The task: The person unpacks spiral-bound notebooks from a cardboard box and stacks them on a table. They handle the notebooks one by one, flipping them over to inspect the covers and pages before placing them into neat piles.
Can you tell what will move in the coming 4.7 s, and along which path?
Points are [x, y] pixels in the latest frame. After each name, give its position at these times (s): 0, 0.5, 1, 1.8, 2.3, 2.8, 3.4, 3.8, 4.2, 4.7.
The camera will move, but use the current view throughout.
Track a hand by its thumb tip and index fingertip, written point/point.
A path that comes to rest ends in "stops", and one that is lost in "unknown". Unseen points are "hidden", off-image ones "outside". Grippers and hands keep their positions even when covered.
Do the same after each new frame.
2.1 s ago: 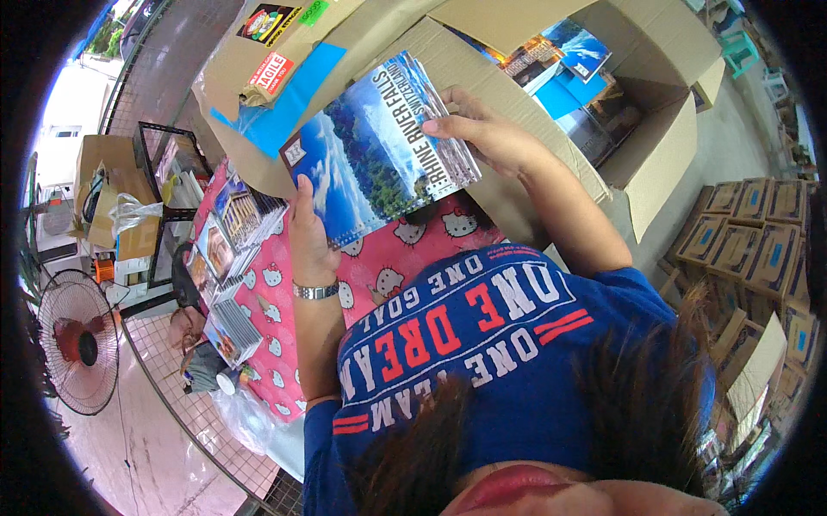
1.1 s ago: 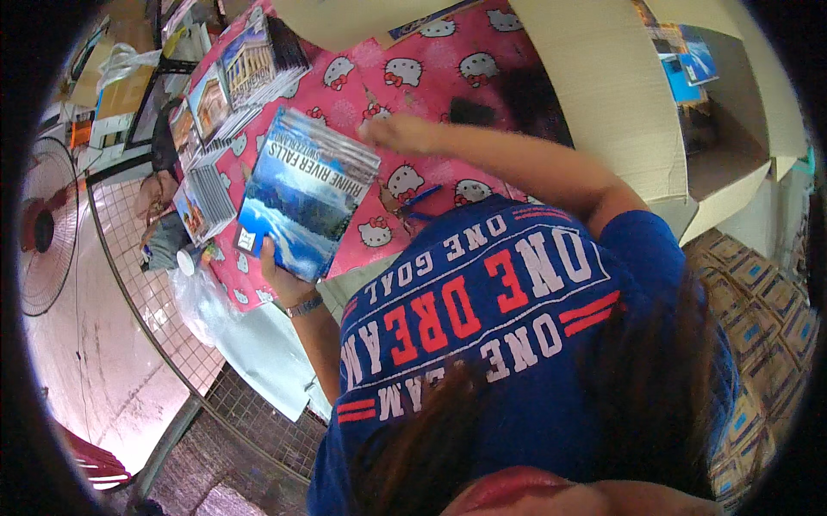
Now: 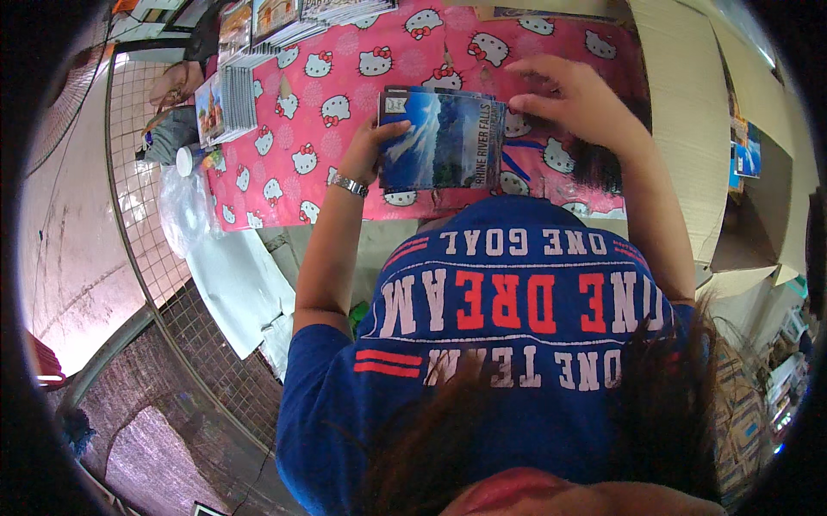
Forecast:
stack of Rhine River Falls notebooks: [437, 139] [432, 140] [414, 166] [423, 151] [423, 151] [423, 151] [423, 151] [423, 151] [423, 151] hidden
stack of Rhine River Falls notebooks: [749, 155] [749, 155] [749, 155] [754, 141] [750, 132] [754, 138] [793, 147] outside [426, 59] [407, 158]
left hand: [405, 125]/[406, 117] [392, 134]/[391, 127] [366, 162]/[370, 160] [330, 138]/[330, 126] [353, 107]/[355, 99] [364, 98]/[364, 87] [577, 13]/[590, 4] outside [367, 48]/[385, 33] [411, 149]/[422, 106]
right hand: [519, 103]/[513, 70] [751, 83]/[751, 66] [760, 167]/[754, 166] [747, 136]/[737, 135] [744, 131]/[732, 127] [755, 136]/[741, 127] unknown

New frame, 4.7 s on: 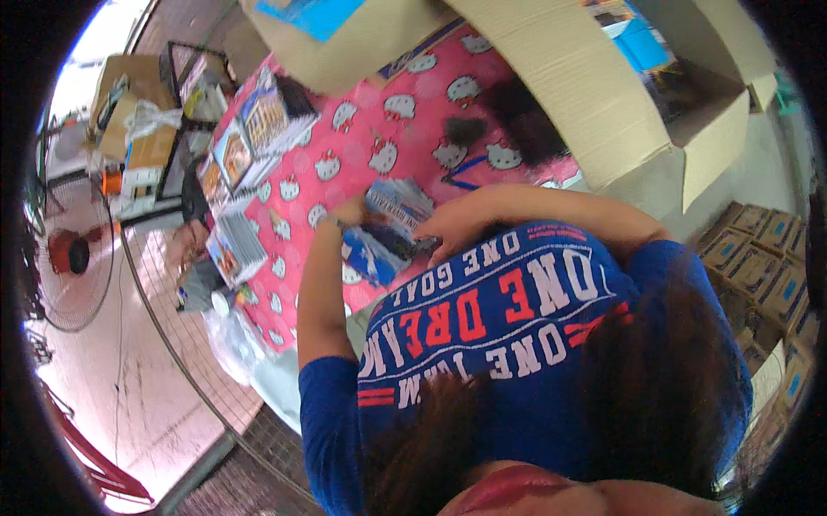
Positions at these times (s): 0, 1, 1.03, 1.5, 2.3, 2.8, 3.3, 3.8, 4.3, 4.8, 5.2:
stack of Rhine River Falls notebooks: [388, 232] [412, 213] stops
stack of Torre de Belem notebooks: [610, 15] [575, 11] [578, 10] outside outside outside outside outside outside outside [588, 5]
large open cardboard box: [633, 84] [633, 84] [633, 84] [615, 55] [623, 41] [624, 43] [636, 52] stops
left hand: [387, 223]/[379, 186] [587, 34]/[586, 23] [590, 32]/[591, 22] outside outside outside outside outside outside outside outside
right hand: [435, 270]/[422, 243] [609, 4]/[605, 16] [607, 3]/[604, 16] [603, 4]/[596, 14] [601, 11]/[606, 13] outside/[607, 1] outside outside/[604, 4] [609, 4]/[602, 8] outside [706, 23]/[655, 0]

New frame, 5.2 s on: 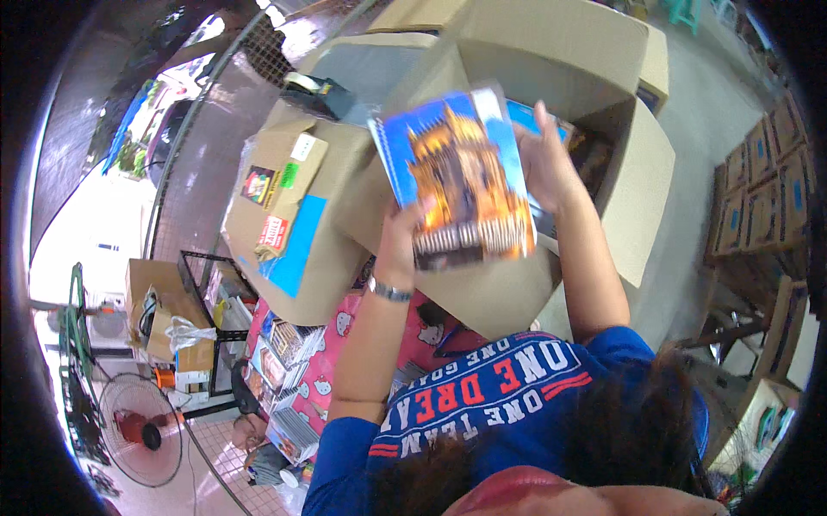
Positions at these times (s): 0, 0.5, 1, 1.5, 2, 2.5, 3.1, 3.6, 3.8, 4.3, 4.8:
stack of Torre de Belem notebooks: [452, 178] [391, 310] [321, 349] [330, 348] [336, 350] [340, 347] [338, 354] [318, 388] [318, 391] [314, 393] [342, 388]
left hand: [428, 199]/[436, 185] [376, 318]/[382, 293] [339, 368]/[345, 344] [345, 368]/[342, 353] [343, 362]/[321, 351] [333, 386]/[319, 352] [334, 379]/[319, 354] [338, 402]/[322, 379] [339, 407]/[323, 386] [338, 412]/[320, 386] [342, 388]/[360, 369]
right hand: [540, 109]/[500, 121] [428, 247]/[429, 222] [381, 295]/[386, 248] [400, 293]/[397, 253] [402, 278]/[390, 278] [416, 266]/[393, 268] [427, 295]/[409, 281] [406, 353]/[389, 287] [406, 358]/[388, 292] [405, 363]/[387, 292] [372, 356]/[361, 289]

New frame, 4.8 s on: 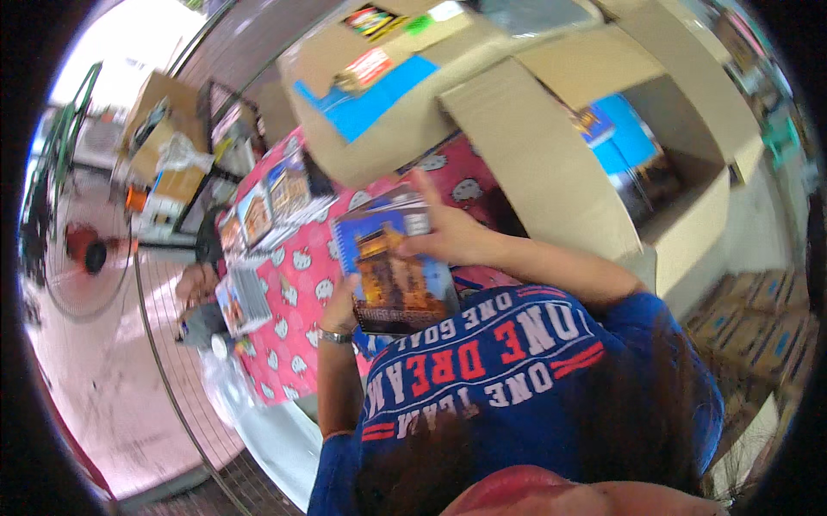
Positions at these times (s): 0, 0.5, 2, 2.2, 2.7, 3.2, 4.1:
stack of Torre de Belem notebooks: [394, 264] [365, 283] [394, 311] stops
left hand: [342, 270]/[364, 257] [368, 292]/[379, 277] [330, 326]/[324, 316] [348, 285]/[338, 272] [349, 292]/[341, 281] [371, 274]/[364, 260] [486, 126]/[530, 110]
right hand: [407, 246]/[425, 171] [699, 95]/[691, 93] [602, 110]/[594, 119] [596, 106]/[587, 113] [587, 123]/[597, 132] [591, 114]/[595, 117] [619, 159]/[636, 141]

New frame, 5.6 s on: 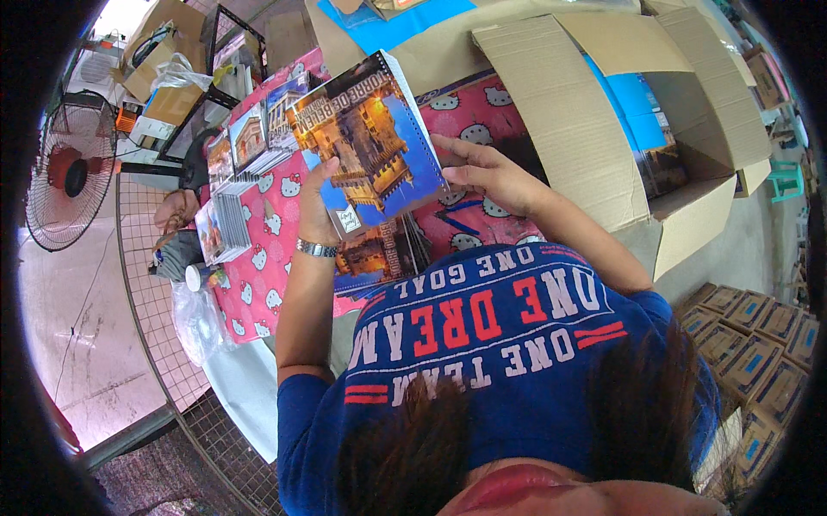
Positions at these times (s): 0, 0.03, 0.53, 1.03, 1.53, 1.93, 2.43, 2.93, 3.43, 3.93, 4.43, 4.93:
stack of Torre de Belem notebooks: [368, 144] [368, 144] [378, 137] [367, 135] [317, 214] [363, 253] [373, 255] stops
creased blue paper sheet: [633, 110] [633, 110] [633, 110] [633, 110] [633, 110] [617, 104] [670, 89] [352, 64] [356, 117] [305, 76] [351, 56] [382, 20]
left hand: [332, 161]/[347, 152] [331, 161]/[347, 151] [334, 175]/[356, 137] [341, 186]/[363, 144] [286, 228]/[297, 204] [342, 241]/[345, 215] [415, 130]/[427, 106] [302, 116]/[292, 92] [289, 139]/[275, 116] [236, 73]/[234, 44] [286, 29]/[292, 30] outside
right hand: [446, 166]/[430, 141] [447, 168]/[431, 142] [419, 181]/[401, 141] [441, 173]/[404, 149] [635, 34]/[621, 16] [622, 129]/[632, 121] [703, 72]/[705, 67] [435, 41]/[419, 19] [352, 12]/[345, 3] outside outside outside

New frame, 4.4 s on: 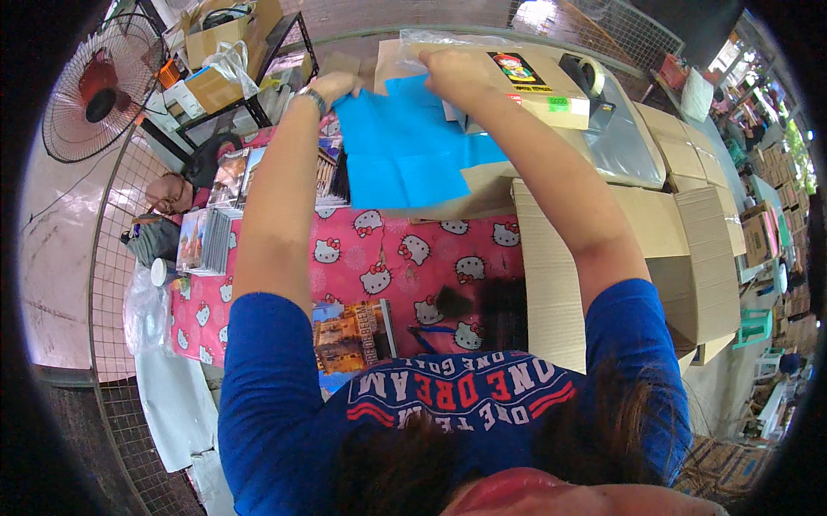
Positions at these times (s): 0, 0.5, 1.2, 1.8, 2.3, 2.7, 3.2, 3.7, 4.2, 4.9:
creased blue paper sheet: [401, 148] [438, 126] [421, 136] [421, 136] [421, 136] [421, 136] [421, 136] [421, 136] [421, 136] hidden
green plastic stool: hidden hidden [314, 438] [375, 429] [377, 457] [378, 453] [362, 407] [402, 381] hidden hidden
left hand: [360, 92]/[363, 94] [390, 60]/[377, 55] [196, 309]/[196, 304] [380, 433]/[377, 433] [386, 431]/[380, 424] [384, 418]/[373, 412] [366, 404]/[360, 402] [336, 382]/[333, 379] [279, 381]/[277, 374] [360, 361]/[364, 349]
right hand: [442, 78]/[434, 64] [441, 78]/[442, 65] [372, 299]/[346, 280] [368, 375]/[332, 356] [364, 364]/[326, 349] [351, 366]/[320, 349] [356, 383]/[326, 362] [334, 355]/[312, 339] [500, 302]/[514, 295] [520, 303]/[528, 286]

